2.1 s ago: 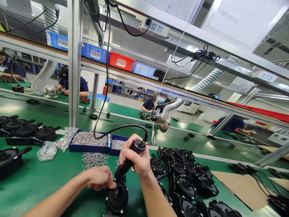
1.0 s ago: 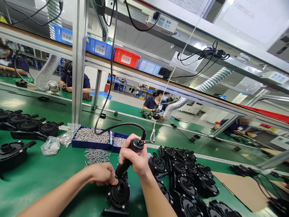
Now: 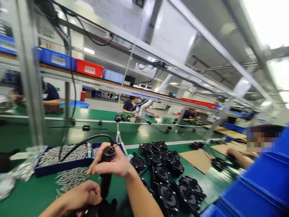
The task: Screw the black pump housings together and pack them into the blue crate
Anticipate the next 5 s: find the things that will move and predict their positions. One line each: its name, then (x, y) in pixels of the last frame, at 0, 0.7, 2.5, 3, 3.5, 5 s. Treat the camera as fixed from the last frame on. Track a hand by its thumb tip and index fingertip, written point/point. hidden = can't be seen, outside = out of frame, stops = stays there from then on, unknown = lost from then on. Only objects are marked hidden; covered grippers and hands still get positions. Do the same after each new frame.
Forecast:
black electric screwdriver: (107, 171) (110, 169) (99, 172) (97, 172) (88, 173) (91, 171)
black pump housing: (102, 211) (92, 211) (92, 213) hidden hidden (90, 213)
left hand: (103, 198)/(97, 199) (91, 183)/(93, 186) (99, 216)/(92, 207) unknown
right hand: (91, 173)/(98, 160) (97, 163)/(105, 157) (92, 164)/(100, 162) (85, 168)/(93, 163) (89, 163)/(80, 160) (101, 163)/(79, 161)

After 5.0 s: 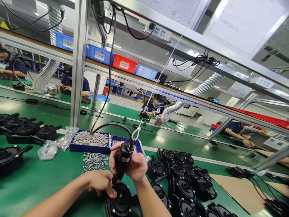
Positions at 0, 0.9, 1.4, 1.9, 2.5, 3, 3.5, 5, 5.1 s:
black electric screwdriver: (122, 162) (125, 163) (126, 163) (127, 164) (134, 167) (136, 164) (138, 159) (133, 163) (133, 163)
black pump housing: (121, 200) (119, 199) (119, 200) (119, 202) (115, 203) (115, 203) (118, 200) (125, 201) (125, 201)
right hand: (131, 157)/(111, 149) (117, 165)/(120, 157) (118, 170)/(123, 161) (121, 175)/(123, 164) (128, 182)/(129, 169) (124, 158)/(128, 157) (132, 146)/(134, 148) (126, 155)/(128, 153) (125, 154)/(128, 153)

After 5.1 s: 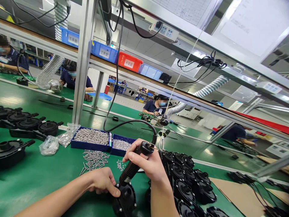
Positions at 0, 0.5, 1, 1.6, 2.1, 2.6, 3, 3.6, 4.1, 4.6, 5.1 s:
black electric screwdriver: (135, 163) (133, 162) (135, 162) (148, 160) (150, 162) (152, 164) (148, 164) (135, 160) (134, 162) (135, 164) (137, 164)
black pump housing: (125, 200) (124, 200) (126, 200) (133, 204) (133, 204) (135, 205) (131, 203) (125, 198) stops
left hand: (121, 201)/(112, 187) (120, 204)/(111, 188) (122, 203)/(113, 190) (115, 184)/(118, 183) (118, 192)/(117, 194) (133, 196)/(119, 196) (128, 205)/(117, 194) (121, 197)/(111, 188) (120, 197)/(111, 189) (119, 197)/(113, 186) (118, 198)/(113, 187)
right hand: (128, 153)/(130, 152) (125, 155)/(128, 152) (128, 154)/(131, 152) (145, 152)/(145, 150) (145, 154)/(145, 153) (145, 156)/(145, 154) (141, 156)/(142, 153) (126, 154)/(128, 151) (125, 164)/(126, 156) (127, 175)/(129, 166) (131, 178)/(131, 167)

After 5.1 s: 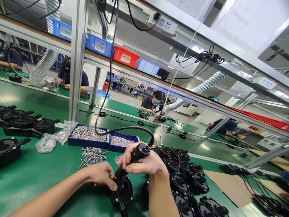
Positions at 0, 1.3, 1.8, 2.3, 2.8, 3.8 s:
black electric screwdriver: (132, 160) (142, 153) (139, 156) (134, 157) (131, 158) (132, 159)
left hand: (116, 192)/(111, 182) (110, 171)/(112, 174) (120, 181)/(108, 181) (119, 192)/(115, 184) (121, 190)/(115, 191) (117, 190)/(115, 181)
right hand: (126, 173)/(127, 162) (131, 147)/(135, 145) (129, 153)/(132, 148) (126, 156)/(129, 148) (122, 162)/(126, 152) (126, 166)/(125, 156)

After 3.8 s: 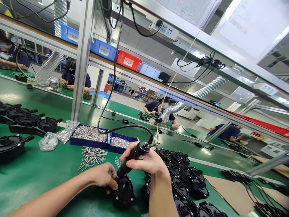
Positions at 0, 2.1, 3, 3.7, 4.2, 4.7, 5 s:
black electric screwdriver: (133, 159) (125, 162) (228, 187) (269, 215) (246, 196) (229, 183) (219, 179)
black pump housing: (123, 191) hidden (127, 183) (159, 197) hidden hidden hidden
black pump housing: (10, 148) (10, 148) (10, 148) (10, 148) (10, 148) (64, 175) (92, 190)
right hand: (127, 166)/(126, 156) (119, 162)/(123, 155) (223, 171)/(232, 173) (267, 201)/(269, 196) unknown

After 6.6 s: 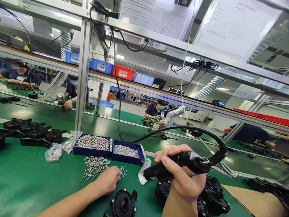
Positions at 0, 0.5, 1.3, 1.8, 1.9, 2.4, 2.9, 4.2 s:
black electric screwdriver: (175, 166) (167, 164) (135, 161) (128, 159) (127, 159) (127, 162) (124, 161) (121, 158)
black pump housing: (123, 205) (124, 211) (119, 200) (119, 200) (119, 200) (119, 201) (117, 202) (115, 199)
left hand: (117, 179)/(119, 183) (127, 198)/(117, 196) (117, 194)/(113, 186) (118, 195)/(114, 188) (118, 195)/(114, 189) (118, 196)/(114, 189) (116, 197)/(110, 190) (114, 194)/(109, 190)
right hand: (166, 155)/(171, 156) (157, 154)/(162, 154) (130, 156)/(134, 151) (121, 154)/(125, 150) (121, 157)/(125, 151) (121, 161)/(126, 155) (116, 155)/(122, 152) (129, 150)/(118, 151)

